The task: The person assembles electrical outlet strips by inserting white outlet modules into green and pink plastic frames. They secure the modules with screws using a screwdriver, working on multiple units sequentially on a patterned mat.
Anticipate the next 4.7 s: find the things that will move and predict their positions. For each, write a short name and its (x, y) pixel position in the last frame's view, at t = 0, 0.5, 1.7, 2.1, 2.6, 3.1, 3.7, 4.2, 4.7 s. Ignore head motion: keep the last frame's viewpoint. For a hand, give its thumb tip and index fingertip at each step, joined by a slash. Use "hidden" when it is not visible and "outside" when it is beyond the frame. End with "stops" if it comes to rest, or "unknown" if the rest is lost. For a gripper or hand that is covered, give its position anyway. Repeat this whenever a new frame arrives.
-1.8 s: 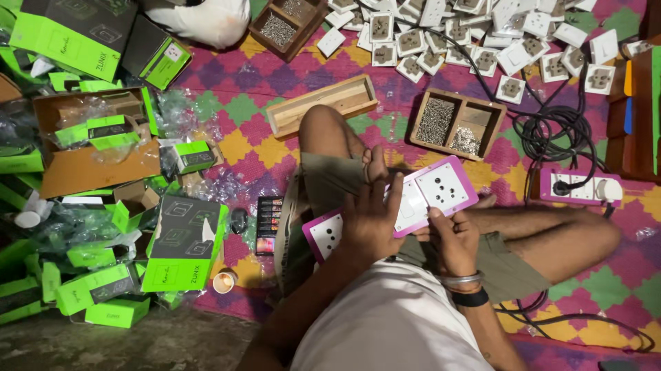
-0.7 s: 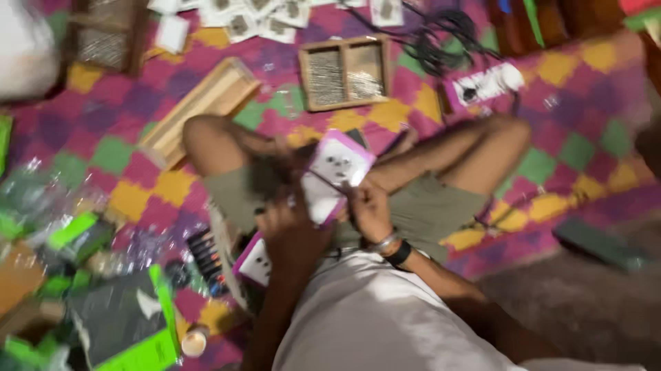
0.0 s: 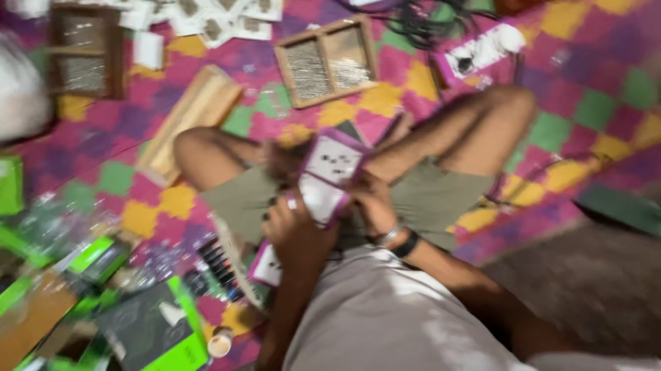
pink outlet strip frame with white modules: (310, 208) (311, 209) (312, 209) (308, 212) (306, 215) (305, 214) (311, 219) (284, 214) (290, 214)
left hand: (338, 214)/(291, 181) (335, 222)/(291, 178) (336, 222)/(290, 184) (331, 225)/(287, 186) (330, 228)/(290, 186) (329, 226)/(288, 186) (330, 229)/(293, 190) (314, 221)/(262, 187) (316, 225)/(271, 187)
right hand: (349, 187)/(344, 180) (349, 184)/(345, 190) (354, 187)/(347, 190) (366, 178)/(365, 193) (346, 200)/(344, 195) (376, 181)/(375, 173) (369, 175)/(374, 165) (322, 106)/(326, 105) (306, 94)/(315, 92)

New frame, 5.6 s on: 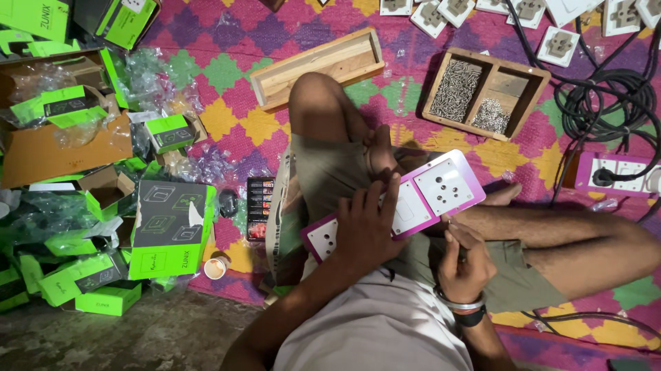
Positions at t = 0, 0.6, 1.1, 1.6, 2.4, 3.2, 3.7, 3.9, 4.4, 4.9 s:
right hand: (455, 232)/(455, 228) (444, 233)/(444, 227) (439, 231)/(439, 228) (457, 228)/(456, 217) (445, 219)/(453, 214) (448, 218)/(443, 215) (443, 216)/(442, 220) (444, 217)/(446, 217) (444, 211)/(443, 213) (449, 204)/(449, 207)

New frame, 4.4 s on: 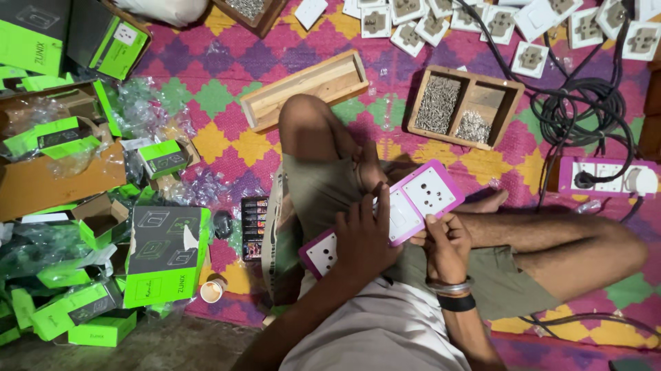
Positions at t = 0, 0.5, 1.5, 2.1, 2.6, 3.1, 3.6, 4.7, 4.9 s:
pink outlet strip frame with white modules: (382, 221) (380, 220) (402, 174) (428, 174) (427, 174) (428, 176) stops
left hand: (396, 243)/(384, 186) (398, 239)/(384, 184) (431, 143)/(439, 105) (445, 136)/(464, 131) (451, 138)/(468, 136) (454, 141)/(470, 137) (450, 141)/(465, 143) (452, 147)/(460, 125) (453, 149)/(462, 119)
right hand: (434, 218)/(433, 220) (438, 211)/(438, 214) (498, 115)/(498, 102) (495, 107)/(497, 102) (486, 111)/(484, 108) (484, 108)/(479, 110) (482, 109)/(480, 110) (489, 106)/(488, 119) (481, 114)/(480, 121)

